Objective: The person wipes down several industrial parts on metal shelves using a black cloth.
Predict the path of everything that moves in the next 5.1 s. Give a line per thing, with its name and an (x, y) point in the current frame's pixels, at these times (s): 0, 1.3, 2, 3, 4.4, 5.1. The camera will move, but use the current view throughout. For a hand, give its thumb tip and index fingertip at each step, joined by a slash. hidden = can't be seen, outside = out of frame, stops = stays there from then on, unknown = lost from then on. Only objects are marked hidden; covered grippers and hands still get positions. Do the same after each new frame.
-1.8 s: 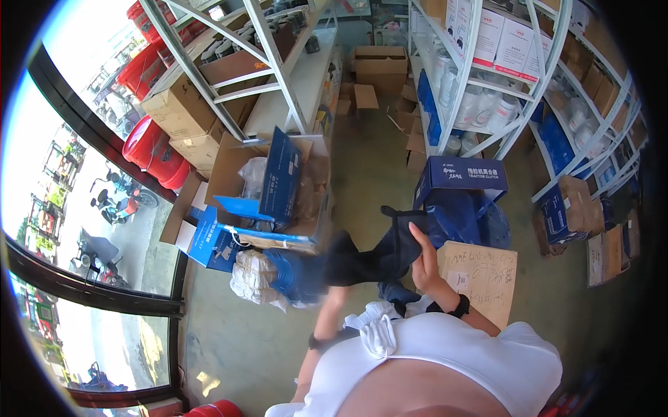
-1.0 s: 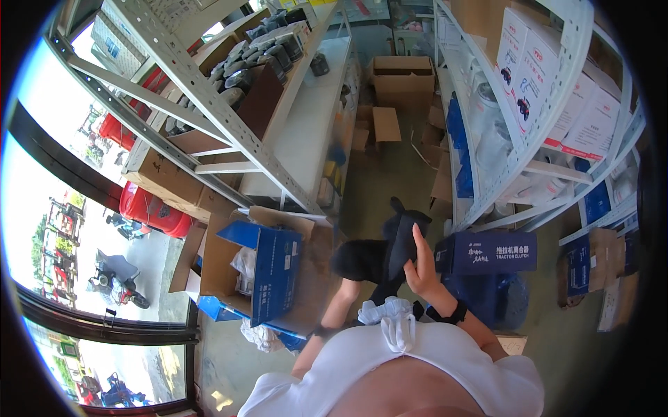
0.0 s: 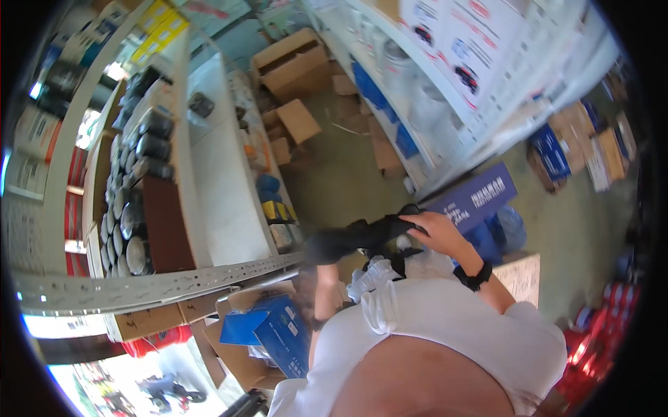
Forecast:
black cloth: (365, 237) (324, 251) (327, 146) (259, 119) (339, 31) (489, 24)
left hand: (335, 236)/(335, 234) (303, 254)/(303, 250) (301, 154)/(300, 148) (243, 143)/(237, 140) (328, 45)/(331, 30) outside
right hand: (408, 234)/(401, 220) (379, 246)/(365, 229) (384, 158)/(371, 135) (296, 111)/(284, 86) (350, 38)/(368, 15) outside/(561, 10)

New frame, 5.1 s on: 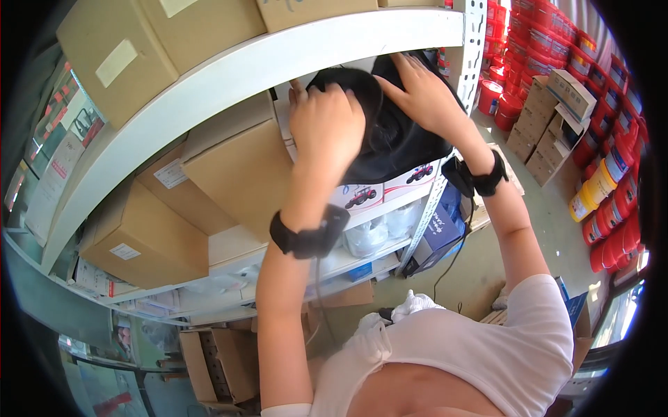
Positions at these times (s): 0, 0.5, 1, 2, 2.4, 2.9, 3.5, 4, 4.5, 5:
black cloth: (386, 130) (395, 136) (400, 128) (372, 145) (377, 136) (381, 130) (345, 171) (402, 112) (370, 145) (362, 102)
left hand: (347, 101)/(330, 97) (369, 137)/(361, 120) (381, 130)/(370, 114) (338, 142)/(333, 129) (338, 129)/(335, 121) (345, 134)/(339, 121) (348, 183)/(317, 159) (386, 116)/(380, 113) (369, 170)/(344, 132) (375, 130)/(343, 98)
right hand: (378, 82)/(390, 53) (403, 107)/(406, 90) (389, 108)/(367, 89) (320, 103)/(308, 98) (311, 101)/(302, 93) (305, 101)/(301, 84) (326, 126)/(302, 110) (416, 84)/(418, 74) (342, 93)/(331, 79) (329, 72)/(318, 70)

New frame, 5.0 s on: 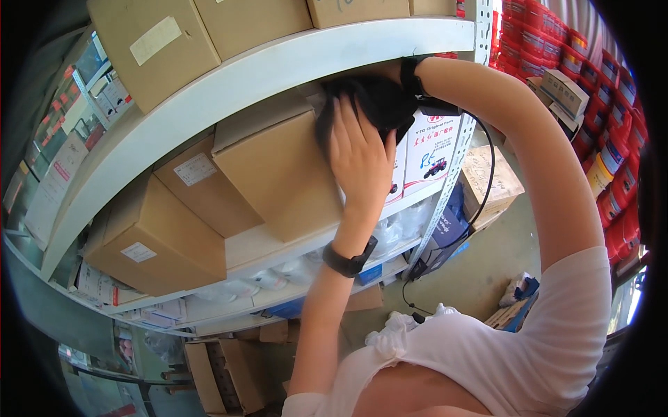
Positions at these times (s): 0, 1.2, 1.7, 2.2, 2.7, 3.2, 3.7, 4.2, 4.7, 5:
black cloth: (374, 104) (386, 129) (409, 144) (507, 187) (462, 108) (440, 107) (440, 89) (444, 107) (441, 98) (447, 117)
left hand: (387, 130)/(359, 100) (373, 144)/(364, 122) (400, 165)/(396, 146) (482, 221)/(487, 200) (472, 146)/(461, 140) (443, 113)/(431, 121) (447, 101)/(431, 105) (457, 114)/(440, 112) (448, 112)/(430, 109) (467, 130)/(452, 124)
right hand: (341, 77)/(328, 76) (361, 117)/(339, 96) (409, 107)/(405, 91) (533, 143)/(531, 126) (440, 53)/(423, 42) (367, 61)/(344, 55) (385, 58)/(363, 55) (388, 64)/(366, 62) (382, 70)/(358, 70) (397, 75)/(375, 75)

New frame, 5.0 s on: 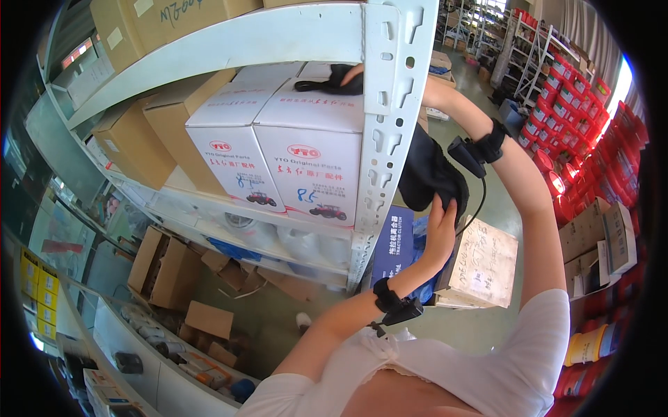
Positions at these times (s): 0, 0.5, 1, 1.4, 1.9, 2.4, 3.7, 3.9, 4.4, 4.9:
black cloth: (428, 169) (443, 180) (475, 278) (435, 317) (477, 327) (511, 301) (557, 299) (556, 292) (571, 253) (606, 261)
left hand: (453, 201)/(445, 183) (413, 257)/(412, 238) (421, 297)/(428, 291) (434, 321)/(440, 309) (470, 327)/(474, 323) (514, 314)/(512, 301) (563, 288)/(560, 286) (560, 282)/(559, 279) (574, 246)/(572, 243) (603, 257)/(604, 250)
right hand: (372, 86)/(352, 78) (485, 158)/(474, 143) (514, 299)/(507, 272) (466, 348)/(471, 326) (484, 342)/(494, 330) (494, 359)/(498, 356) (484, 390)/(473, 385) (506, 389)/(495, 391) (502, 381)/(496, 382) (603, 287)/(612, 281)

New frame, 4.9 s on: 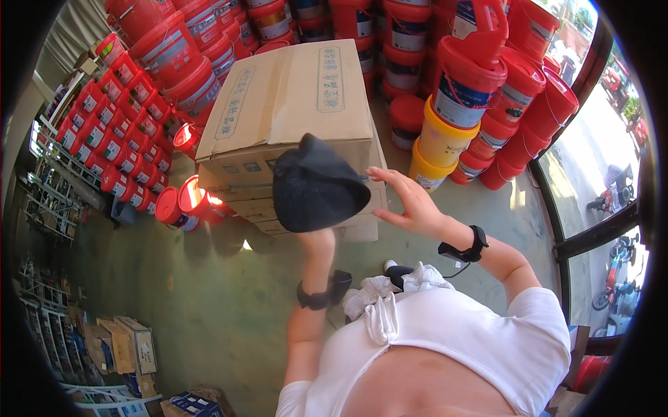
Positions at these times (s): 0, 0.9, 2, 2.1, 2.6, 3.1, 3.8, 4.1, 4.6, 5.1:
black cloth: (317, 188) (345, 131) (333, 240) (316, 258) (247, 305) (181, 304) (145, 277) (128, 276) (113, 277) (113, 267)
left hand: (308, 205)/(292, 194) (367, 162)/(349, 143) (336, 251)/(320, 237) (318, 266)/(303, 253) (260, 313)/(244, 304) (210, 314)/(196, 307) (162, 309)/(158, 306) (133, 303)/(130, 298) (117, 310)/(118, 307) (117, 294)/(119, 294)
right hand: (381, 207)/(374, 173) (334, 96)/(329, 81) (348, 242)/(331, 219) (331, 259)/(312, 236) (260, 313)/(235, 293) (187, 315)/(163, 305) (143, 267)/(129, 254) (136, 262)/(123, 249) (116, 264)/(106, 261) (110, 242)/(108, 239)

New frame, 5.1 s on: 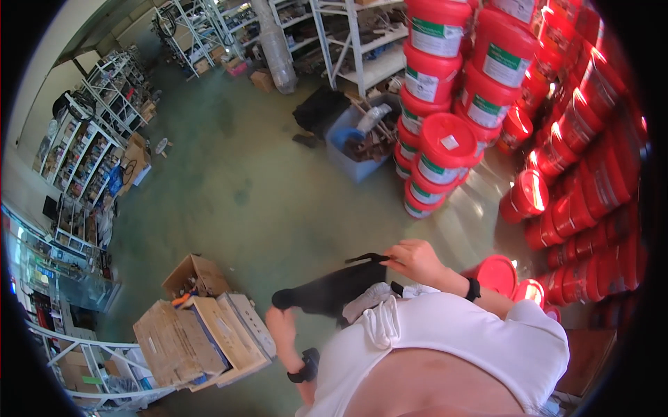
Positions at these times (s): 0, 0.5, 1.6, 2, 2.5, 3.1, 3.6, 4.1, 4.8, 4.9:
black cloth: (334, 289) (321, 200) (224, 128) (199, 110) (183, 116) (195, 114) (134, 60) (176, 91) (166, 95) (167, 96)
left hand: (289, 311)/(289, 307) (309, 232)/(308, 236) (198, 138)/(200, 136) (181, 116)/(179, 116) (164, 131)/(166, 133) (180, 129)/(184, 134) (125, 84)/(122, 95) (173, 100)/(174, 101) (162, 109)/(166, 109) (163, 112)/(167, 112)
right hand: (387, 267)/(388, 257) (344, 187)/(349, 179) (250, 116)/(251, 107) (233, 110)/(235, 100) (207, 101)/(205, 98) (204, 93)/(205, 92) (170, 38)/(170, 38) (165, 91)/(163, 91) (157, 96)/(157, 95) (156, 95)/(156, 94)

